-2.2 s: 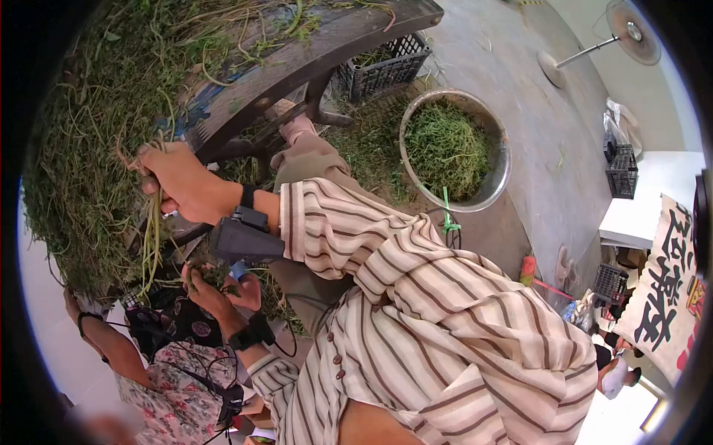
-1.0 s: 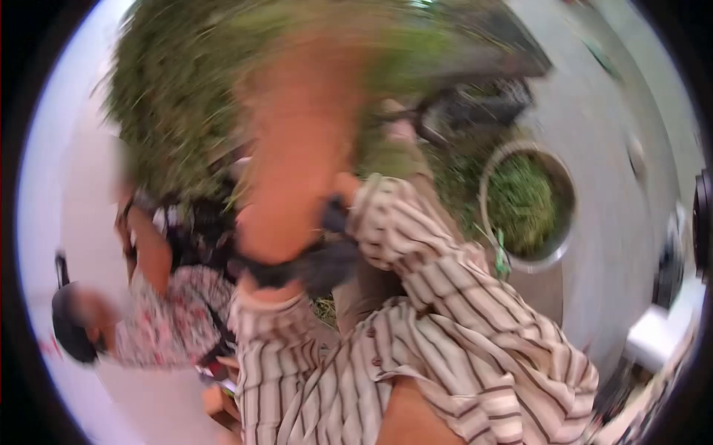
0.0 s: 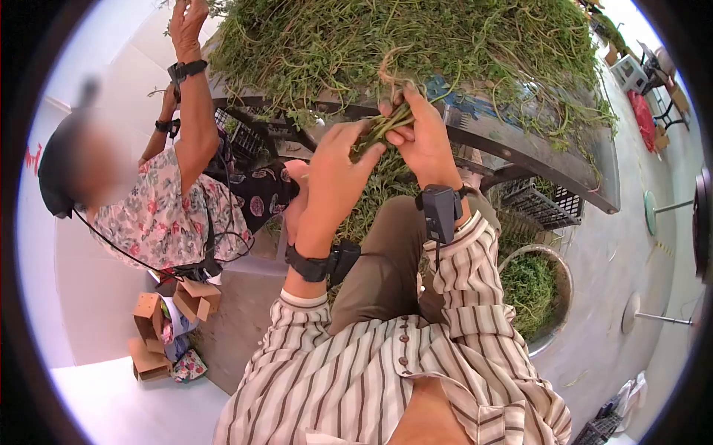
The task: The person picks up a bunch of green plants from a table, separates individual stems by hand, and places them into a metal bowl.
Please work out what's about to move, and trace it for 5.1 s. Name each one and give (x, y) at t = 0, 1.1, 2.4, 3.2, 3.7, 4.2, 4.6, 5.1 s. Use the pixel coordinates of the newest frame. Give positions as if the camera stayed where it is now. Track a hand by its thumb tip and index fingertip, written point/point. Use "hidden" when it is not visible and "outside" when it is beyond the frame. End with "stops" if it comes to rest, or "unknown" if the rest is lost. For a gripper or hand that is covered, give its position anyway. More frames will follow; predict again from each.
bunch of green stems: (388, 120) (352, 116) (362, 107) (362, 112) (362, 120) (357, 127) (357, 124) (348, 129)
left hand: (375, 147)/(367, 125) (348, 119)/(354, 126) (362, 134)/(368, 145) (324, 148)/(335, 160) (346, 130)/(345, 132) (335, 126)/(334, 132) (263, 139)/(275, 150) (277, 145)/(275, 143)
right hand: (412, 87)/(399, 99) (395, 81)/(385, 90) (407, 79)/(399, 86) (416, 72)/(406, 87) (394, 72)/(388, 97) (384, 77)/(380, 104) (410, 69)/(403, 98) (404, 70)/(399, 99)

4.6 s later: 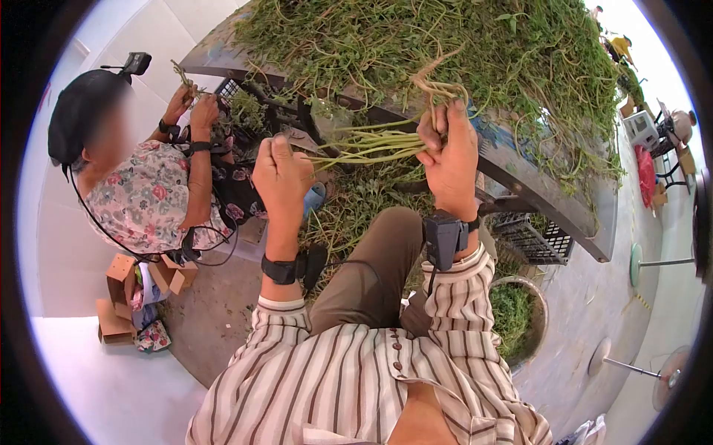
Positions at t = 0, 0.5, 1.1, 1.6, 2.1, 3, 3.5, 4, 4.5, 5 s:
bunch of green stems: (390, 144) (380, 146) (388, 151) (385, 152) (410, 125) (399, 119) (380, 119) (380, 114) (386, 117) (392, 142)
left hand: (280, 136)/(290, 149) (295, 144)/(292, 141) (316, 146)/(318, 162) (319, 149)/(321, 161) (288, 175)/(296, 183) (385, 130)/(377, 109) (370, 131)/(361, 122) (354, 129)/(360, 122) (343, 127)/(353, 132) (369, 160)/(361, 146)
right hand: (462, 101)/(445, 127) (456, 100)/(441, 129) (456, 101)/(443, 130) (440, 101)/(427, 129) (492, 101)/(471, 120) (389, 131)/(386, 120) (385, 141)/(381, 130) (388, 131)/(393, 132) (396, 127)/(403, 134) (415, 117)/(407, 128)

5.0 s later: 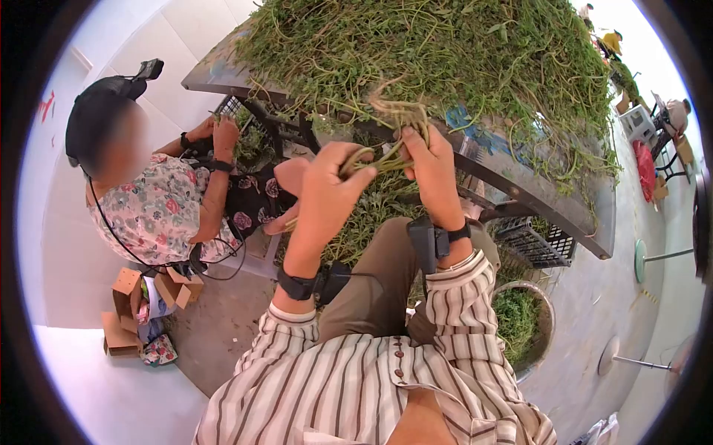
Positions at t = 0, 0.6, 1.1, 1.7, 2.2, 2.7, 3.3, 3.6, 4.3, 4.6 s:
bunch of green stems: (390, 154) (385, 127) (387, 148) (393, 121) (378, 152) (373, 155) (379, 155) (379, 157) (367, 122) (365, 125)
left hand: (370, 170)/(362, 158) (334, 139)/(329, 140) (336, 143)/(337, 138) (392, 144)/(392, 136) (334, 132)/(335, 149) (318, 129)/(329, 138) (321, 127)/(332, 139) (331, 130)/(342, 143) (368, 132)/(368, 137) (381, 137)/(377, 134)
right hand: (411, 129)/(404, 139) (409, 126)/(401, 126) (444, 115)/(436, 120) (408, 125)/(395, 126) (420, 119)/(412, 127) (420, 120)/(412, 125) (428, 117)/(421, 124) (431, 117)/(425, 126) (380, 146)/(377, 122) (375, 155)/(369, 124)

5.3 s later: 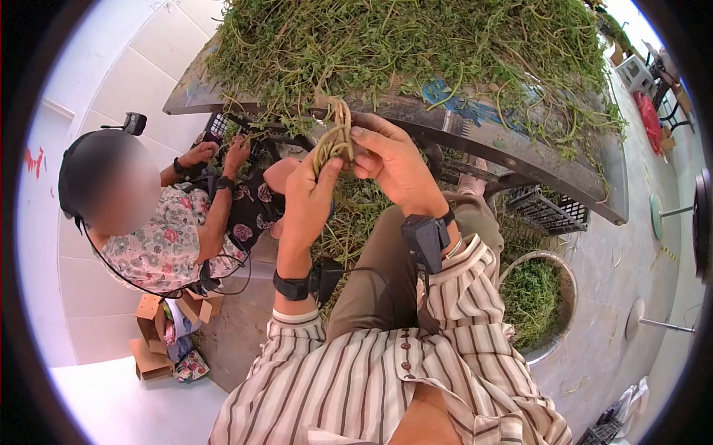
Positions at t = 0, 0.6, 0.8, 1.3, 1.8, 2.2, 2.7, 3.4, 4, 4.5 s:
bunch of green stems: (333, 145) (339, 149) (345, 142) (308, 182) (264, 175) (290, 167) (270, 154) (258, 171) (308, 163) (337, 150)
left hand: (340, 156)/(341, 142) (339, 154)/(346, 152) (354, 162)/(352, 160) (342, 183)/(336, 176) (229, 145)/(248, 149) (256, 133)/(275, 135) (220, 136)/(237, 133) (200, 157)/(218, 154) (288, 142)/(308, 144) (323, 151)/(339, 136)
right hand: (361, 126)/(342, 119) (373, 115)/(345, 115) (370, 116)/(352, 135) (363, 141)/(374, 141) (377, 135)/(385, 130) (353, 144)/(353, 133) (358, 152)/(360, 139) (386, 131)/(379, 130) (326, 194)/(326, 161) (335, 193)/(336, 176)

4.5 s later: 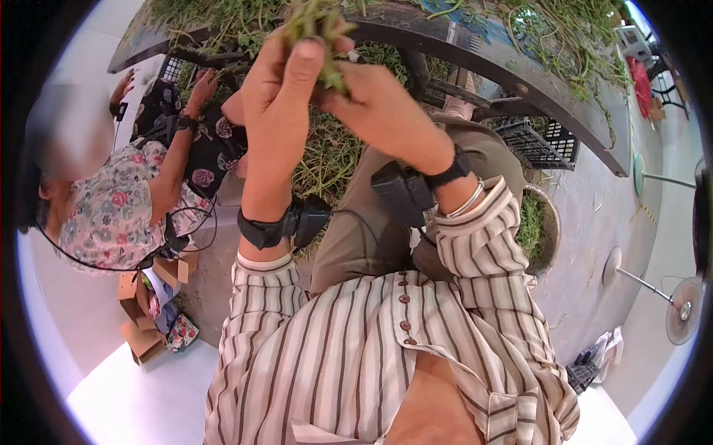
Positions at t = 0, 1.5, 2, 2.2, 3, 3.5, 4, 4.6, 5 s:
bunch of green stems: (321, 44) (524, 220) hidden hidden hidden hidden hidden hidden hidden
short thin green stem: hidden hidden hidden hidden hidden hidden hidden outside (446, 26)
left hand: (304, 39)/(324, 26) (294, 111)/(307, 103) (297, 114)/(312, 108) (293, 118)/(307, 111) (311, 103)/(324, 100) (362, 28)/(368, 17) (413, 22)/(416, 17) (432, 4)/outside (435, 28)/(430, 22)
right hand: (316, 103)/(317, 83) (548, 212)/(541, 210) (571, 169)/(563, 165) (609, 141)/(599, 134) (460, 12)/(443, 15) (501, 18)/(485, 13) (519, 23)/(507, 19) (511, 20)/(499, 17) (467, 9)/(458, 17)

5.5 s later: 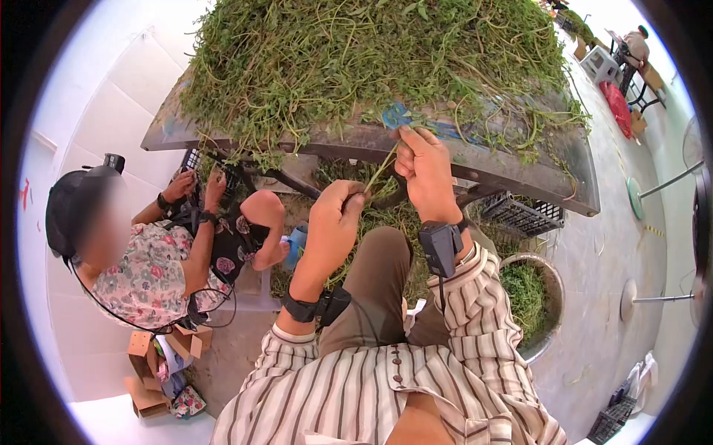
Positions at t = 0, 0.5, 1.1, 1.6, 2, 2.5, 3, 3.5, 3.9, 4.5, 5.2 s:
short thin green stem: (381, 168) (359, 151) (360, 158) (351, 172) (338, 202) hidden hidden hidden hidden hidden hidden
long leafy green stem: (498, 91) (498, 91) (498, 91) (498, 91) (498, 91) (498, 91) (498, 91) (513, 98) (446, 45) (379, 66) (380, 107)
left hand: (358, 196)/(360, 189) (351, 178)/(354, 166) (351, 173)/(354, 169) (349, 170)/(352, 170) (331, 158)/(336, 156) (376, 101)/(375, 87) (476, 82)/(476, 66) (477, 68)/(472, 64) outside/(409, 3) (356, 121)/(363, 127) (340, 167)/(342, 142)
right hand: (407, 127)/(400, 137) (360, 152)/(353, 162) (362, 150)/(360, 166) (367, 146)/(364, 163) (419, 113)/(397, 117) (402, 130)/(392, 137) (464, 131)/(459, 131) (469, 131)/(465, 131) (448, 127)/(444, 125) (415, 117)/(408, 128) (374, 145)/(365, 146)

